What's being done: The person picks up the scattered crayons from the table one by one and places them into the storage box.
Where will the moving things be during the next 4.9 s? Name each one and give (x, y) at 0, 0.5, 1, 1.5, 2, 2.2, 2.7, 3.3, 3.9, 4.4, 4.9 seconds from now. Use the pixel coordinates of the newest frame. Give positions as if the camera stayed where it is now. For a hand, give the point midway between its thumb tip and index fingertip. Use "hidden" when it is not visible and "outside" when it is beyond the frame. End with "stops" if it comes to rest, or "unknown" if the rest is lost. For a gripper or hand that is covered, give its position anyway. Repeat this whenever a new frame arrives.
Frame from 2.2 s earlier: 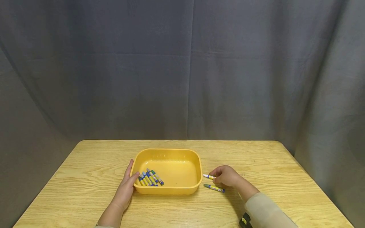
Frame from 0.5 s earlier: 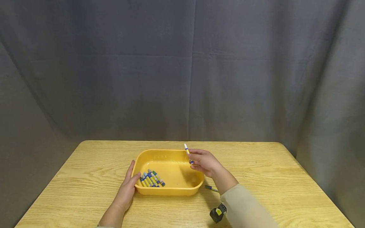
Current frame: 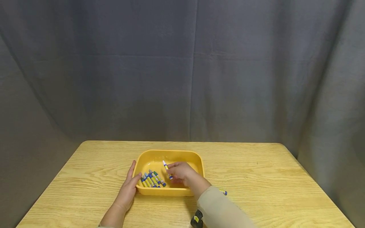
white crayon: (168, 170) (162, 176) stops
olive green crayon: (225, 193) (225, 193) (225, 193) (225, 193) (225, 193) (225, 193) (225, 193) (215, 189) (215, 188) (215, 178) (200, 166)
right hand: (168, 167) (163, 175) (163, 174) (173, 168) (189, 161) (197, 163) (210, 174) (213, 184) (213, 185) (211, 173) (198, 162)

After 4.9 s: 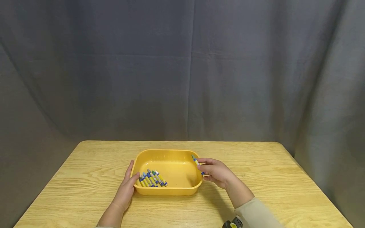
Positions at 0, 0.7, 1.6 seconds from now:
olive green crayon: (198, 165) (171, 164) (162, 175)
right hand: (197, 161) (171, 161) (162, 172)

